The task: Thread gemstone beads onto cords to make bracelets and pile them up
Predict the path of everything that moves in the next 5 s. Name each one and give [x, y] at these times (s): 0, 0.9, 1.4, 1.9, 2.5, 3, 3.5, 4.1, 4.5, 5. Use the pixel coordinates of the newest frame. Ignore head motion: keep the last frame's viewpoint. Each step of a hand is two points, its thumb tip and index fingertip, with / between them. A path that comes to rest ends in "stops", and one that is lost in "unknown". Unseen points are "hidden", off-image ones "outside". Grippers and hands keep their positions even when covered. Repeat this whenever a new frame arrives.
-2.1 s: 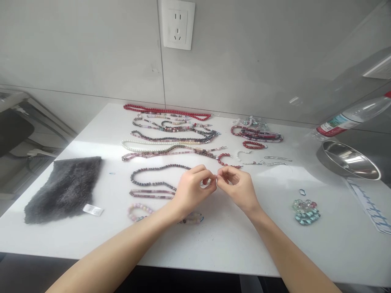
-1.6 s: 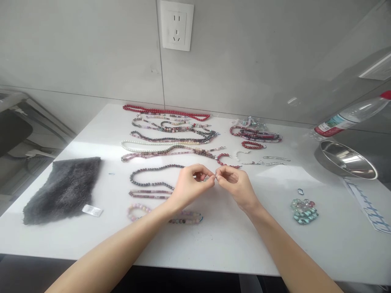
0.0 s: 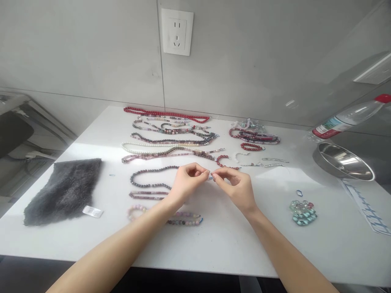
left hand: [211, 171]/[205, 177] [214, 177]/[210, 181] [213, 177]/[210, 181] [211, 176]/[208, 179] [211, 178]/[208, 181] [209, 172]/[204, 177] [208, 175]/[205, 180] [208, 178]/[204, 184] stops
right hand: [213, 175]/[214, 176] [214, 178]/[217, 179] [216, 177]/[217, 180] [212, 175]/[213, 178] [213, 177]/[215, 180] [215, 174]/[217, 174] [214, 179]/[212, 182] [213, 181]/[210, 184] [212, 182]/[208, 183] [213, 183]/[209, 186]

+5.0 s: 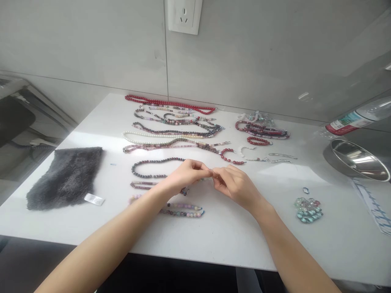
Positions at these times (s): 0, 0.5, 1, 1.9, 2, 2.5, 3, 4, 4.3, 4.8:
left hand: [214, 173]/[209, 178] [213, 166]/[209, 170] [214, 168]/[212, 166] [217, 170]/[210, 166] [218, 170]/[210, 166] [220, 173]/[212, 170] [222, 172]/[212, 170] [221, 172]/[212, 169] [223, 174]/[213, 170] [219, 170]/[211, 167]
right hand: [218, 177]/[213, 180] [222, 175]/[221, 178] [216, 171]/[216, 173] [218, 172]/[219, 174] [218, 172]/[219, 174] [218, 172]/[219, 175] [218, 173]/[220, 175] [219, 172]/[221, 178] [219, 174]/[221, 182] [220, 170]/[220, 174]

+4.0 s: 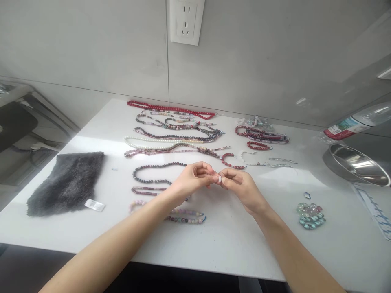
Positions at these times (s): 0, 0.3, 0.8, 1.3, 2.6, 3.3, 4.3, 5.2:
right hand: [219, 177]/[221, 183] [220, 179]/[222, 187] [220, 176]/[221, 179] [222, 176]/[221, 180] [223, 180]/[224, 184] [221, 177]/[220, 180] [221, 180]/[221, 183] [227, 175]/[227, 177]

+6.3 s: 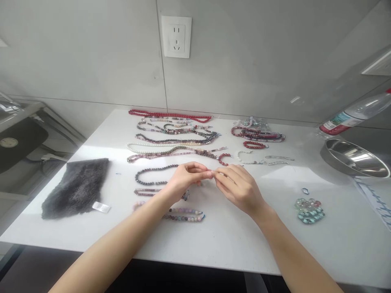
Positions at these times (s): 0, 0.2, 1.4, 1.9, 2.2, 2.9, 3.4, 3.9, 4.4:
left hand: [212, 173]/[206, 171] [213, 173]/[207, 172] [215, 175]/[210, 173] [215, 175]/[214, 170] [213, 175]/[218, 174] [211, 172]/[215, 172] [211, 173]/[214, 172] [213, 173]/[210, 164] [213, 171]/[206, 163]
right hand: [219, 178]/[214, 179] [219, 175]/[215, 175] [214, 174]/[216, 178] [216, 175]/[215, 179] [216, 175]/[216, 180] [219, 171]/[216, 168] [216, 174]/[215, 174] [216, 172]/[217, 174] [215, 171]/[214, 174]

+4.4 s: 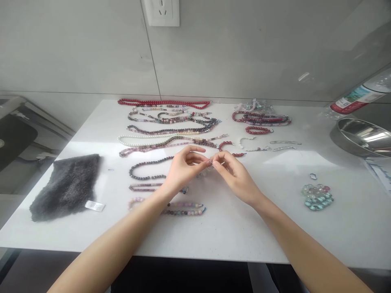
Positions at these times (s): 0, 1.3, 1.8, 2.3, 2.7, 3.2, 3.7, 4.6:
small beaded cord loop: [211, 162] [205, 159] [207, 157] [216, 167] [219, 165] [218, 166] [216, 165] [215, 166]
left hand: [213, 161]/[205, 153] [200, 153]/[196, 150] [204, 156]/[207, 153] [211, 169]/[220, 169] [212, 167]/[218, 167] [216, 169]/[214, 163] [213, 164]/[211, 162] [215, 165]/[216, 165]
right hand: [215, 161]/[214, 165] [214, 165]/[213, 170] [219, 162]/[220, 167] [219, 159]/[221, 162] [220, 161]/[221, 155] [221, 161]/[224, 159] [220, 162]/[225, 161] [217, 165]/[221, 162]

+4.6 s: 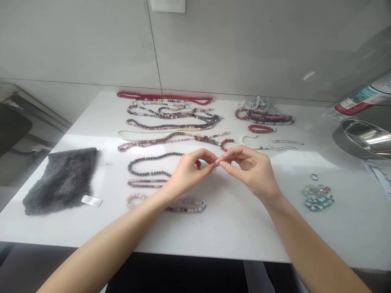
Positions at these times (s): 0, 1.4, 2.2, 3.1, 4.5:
left hand: [218, 163]/[218, 162] [220, 162]/[212, 159] [201, 163]/[214, 164] [221, 164]/[218, 166] [217, 164]/[219, 161]
right hand: [220, 163]/[225, 159] [227, 157]/[235, 156] [227, 160]/[232, 155] [228, 162]/[226, 161] [227, 160]/[227, 159]

